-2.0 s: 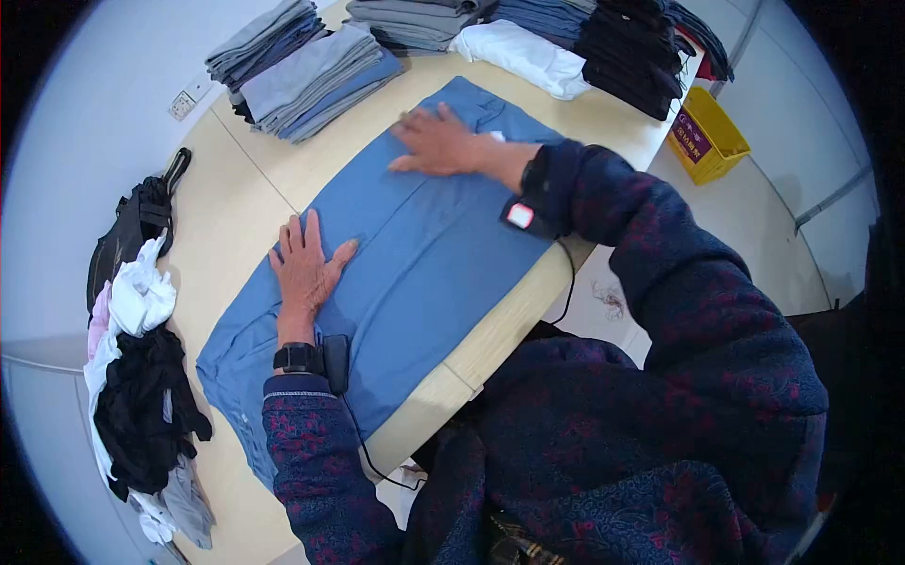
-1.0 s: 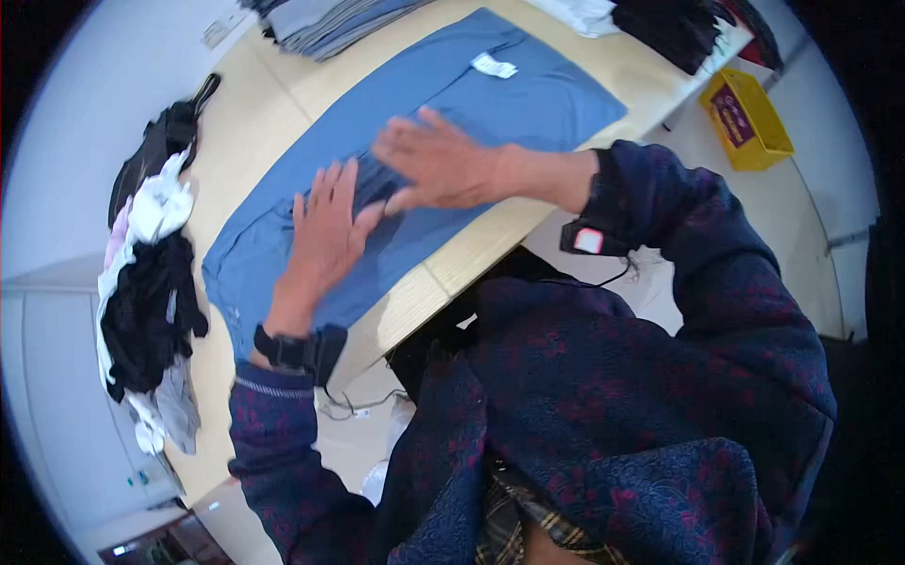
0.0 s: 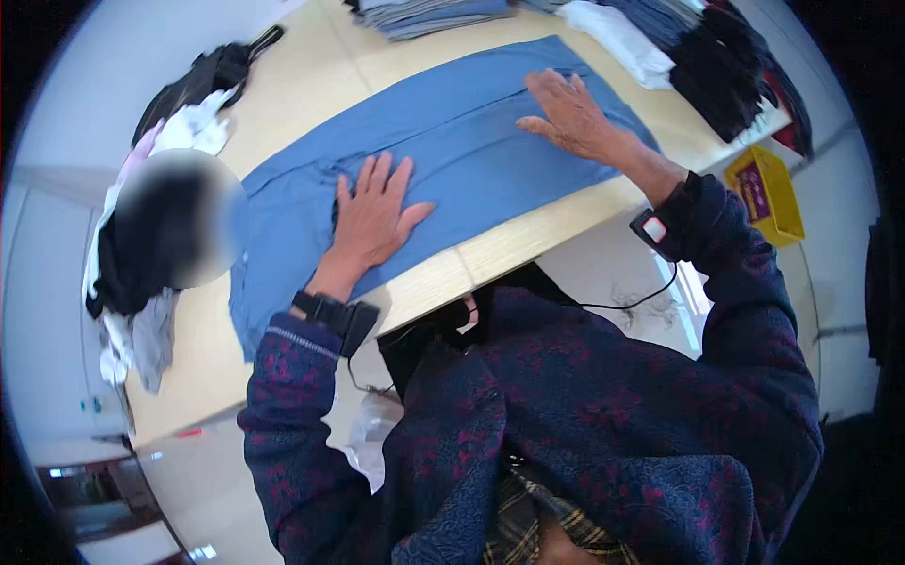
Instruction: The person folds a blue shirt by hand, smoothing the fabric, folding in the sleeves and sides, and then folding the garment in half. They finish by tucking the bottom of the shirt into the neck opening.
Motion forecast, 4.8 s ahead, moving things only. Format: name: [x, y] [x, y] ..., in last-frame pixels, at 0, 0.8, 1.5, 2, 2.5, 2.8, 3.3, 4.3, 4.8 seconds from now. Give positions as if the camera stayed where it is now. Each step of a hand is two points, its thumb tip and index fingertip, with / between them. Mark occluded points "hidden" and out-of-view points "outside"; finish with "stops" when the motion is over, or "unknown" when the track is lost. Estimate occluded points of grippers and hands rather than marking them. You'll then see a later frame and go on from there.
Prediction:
blue shirt: [431, 167] [431, 167] [431, 167] [431, 167] [431, 167] [431, 167] [431, 167] [396, 146] [406, 157]
right hand: [522, 126]/[530, 82] [494, 98]/[501, 62] unknown

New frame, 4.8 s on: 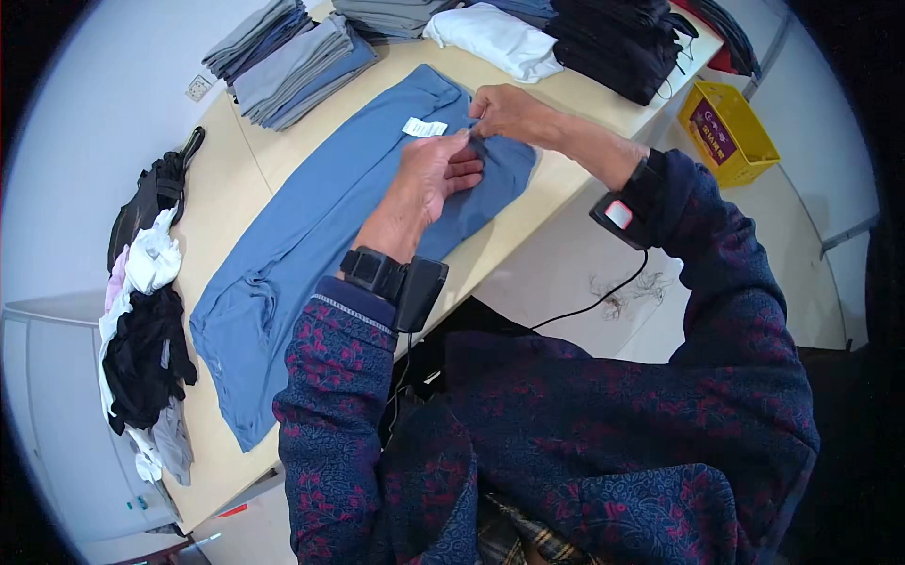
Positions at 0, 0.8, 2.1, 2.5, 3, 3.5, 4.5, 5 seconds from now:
blue shirt: [337, 229] [337, 224] [329, 266] [316, 290] [296, 293] [291, 282] [310, 285] [296, 291]
left hand: [466, 131]/[468, 143] [466, 137]/[462, 144] [354, 182]/[362, 186] [292, 264]/[300, 266] [282, 298]/[287, 303] [274, 306]/[291, 313] [273, 319]/[277, 309] [331, 369]/[319, 349]
right hand: [477, 131]/[472, 115] [460, 84]/[466, 98] [327, 124]/[329, 95] [267, 210]/[265, 185] [253, 238]/[249, 214] [242, 264]/[249, 241] [334, 325]/[313, 299] [395, 280]/[387, 274]

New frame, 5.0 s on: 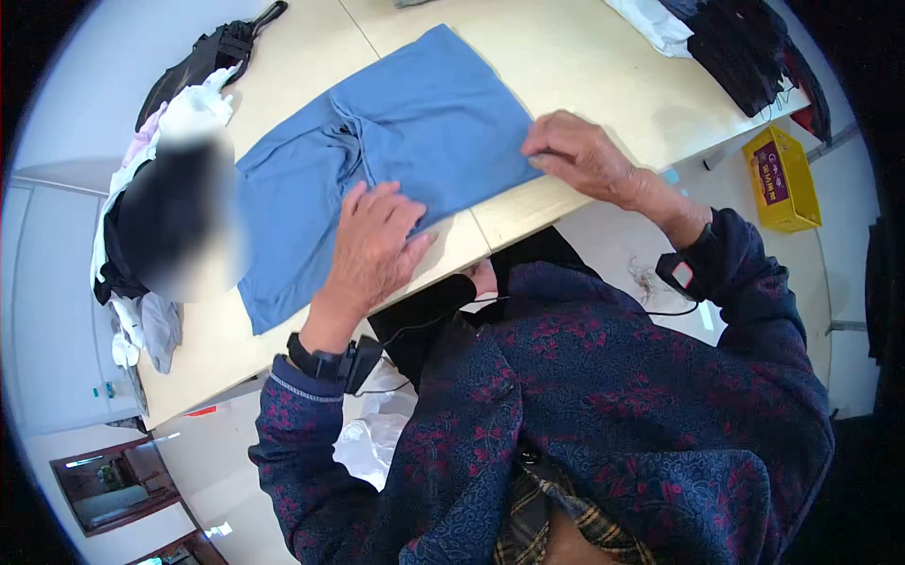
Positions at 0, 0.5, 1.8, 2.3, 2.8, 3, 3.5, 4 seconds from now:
left hand: [423, 239]/[421, 209] [397, 189]/[379, 164] [434, 199]/[397, 134] [489, 222]/[459, 144] [536, 183]/[497, 102] [534, 174]/[497, 99] [537, 170]/[494, 103] [535, 166]/[493, 101]
right hand: [538, 159]/[532, 150] [540, 146]/[530, 139] [559, 113]/[545, 101] [542, 161]/[541, 156] [512, 94]/[493, 69] [455, 87]/[438, 49] [418, 75]/[416, 41] [403, 84]/[391, 55]

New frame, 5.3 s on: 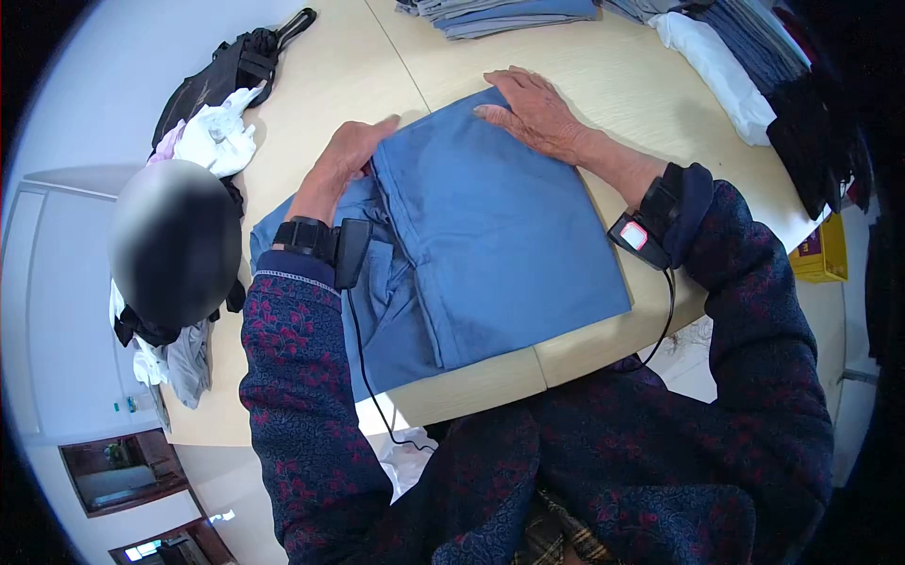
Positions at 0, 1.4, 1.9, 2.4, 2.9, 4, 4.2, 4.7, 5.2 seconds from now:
blue shirt: [441, 247] [444, 259] [444, 259] [444, 259] [437, 241] [511, 278] [513, 286] [524, 329] [524, 361]
left hand: [398, 130]/[380, 149] [413, 156]/[378, 137] [434, 214]/[384, 163] [480, 280]/[428, 227] unknown
right hand: [479, 115]/[491, 74] [485, 122]/[494, 91] [483, 110]/[493, 78] [470, 167]/[450, 130] [482, 163]/[465, 122] [605, 189]/[589, 153] [614, 201]/[603, 165] [697, 323]/[697, 273] [680, 326]/[659, 315]

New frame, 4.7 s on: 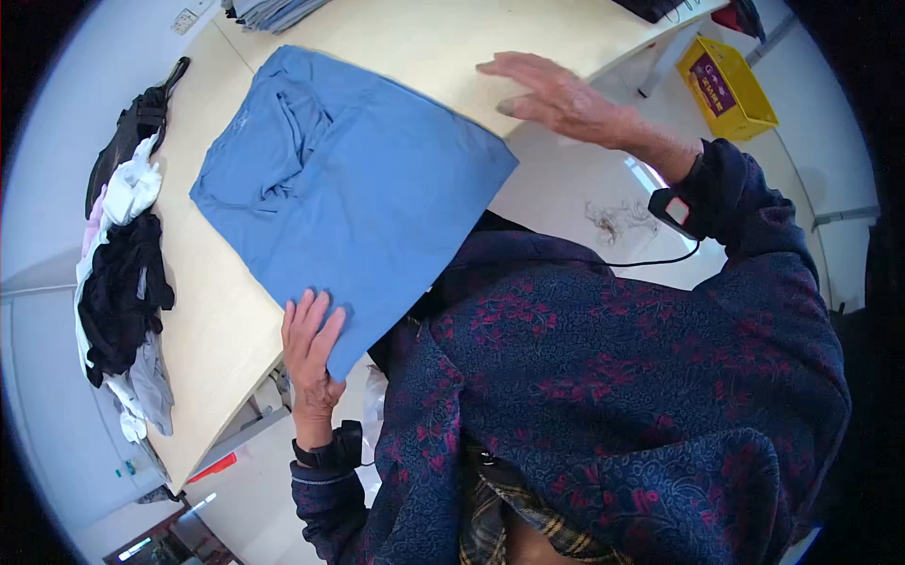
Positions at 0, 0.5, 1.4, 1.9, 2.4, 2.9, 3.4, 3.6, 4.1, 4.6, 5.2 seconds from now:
blue shirt: [346, 191] [337, 204] [348, 252] [276, 197] [268, 155] [276, 155] [284, 155] stops
left hand: [349, 350]/[340, 308] [334, 357]/[330, 318] [300, 413]/[300, 379] [208, 337]/[213, 321] [188, 203]/[200, 199] [193, 194]/[204, 193] [189, 204]/[184, 208] [258, 192]/[228, 164] unknown
right hand: [508, 112]/[482, 74] [516, 139]/[465, 125] [511, 195]/[488, 177] [399, 73]/[392, 74] [295, 39]/[313, 49] [298, 47]/[318, 51] [310, 51]/[317, 25] [285, 121]/[271, 85] [300, 123]/[295, 78] [283, 121]/[274, 89] [288, 180]/[271, 149]

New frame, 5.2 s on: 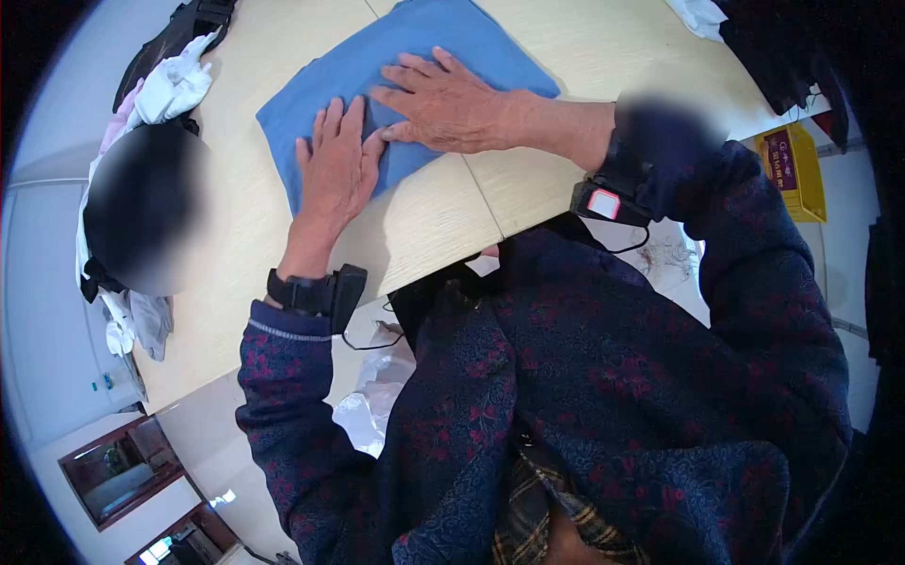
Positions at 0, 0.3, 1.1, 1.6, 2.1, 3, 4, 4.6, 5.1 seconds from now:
blue shirt: [389, 92] [389, 92] [389, 92] [389, 92] [389, 92] [389, 92] [406, 104] [395, 102] [295, 2]
left hand: [377, 136]/[354, 101] [378, 135]/[354, 99] [408, 121]/[376, 84] [453, 121]/[412, 76] unknown
right hand: [392, 129]/[377, 85] [396, 130]/[383, 88] [431, 83]/[419, 43] [451, 87]/[434, 53] [450, 84]/[434, 49] [448, 85]/[434, 50] [445, 14]/outside [445, 11]/outside outside

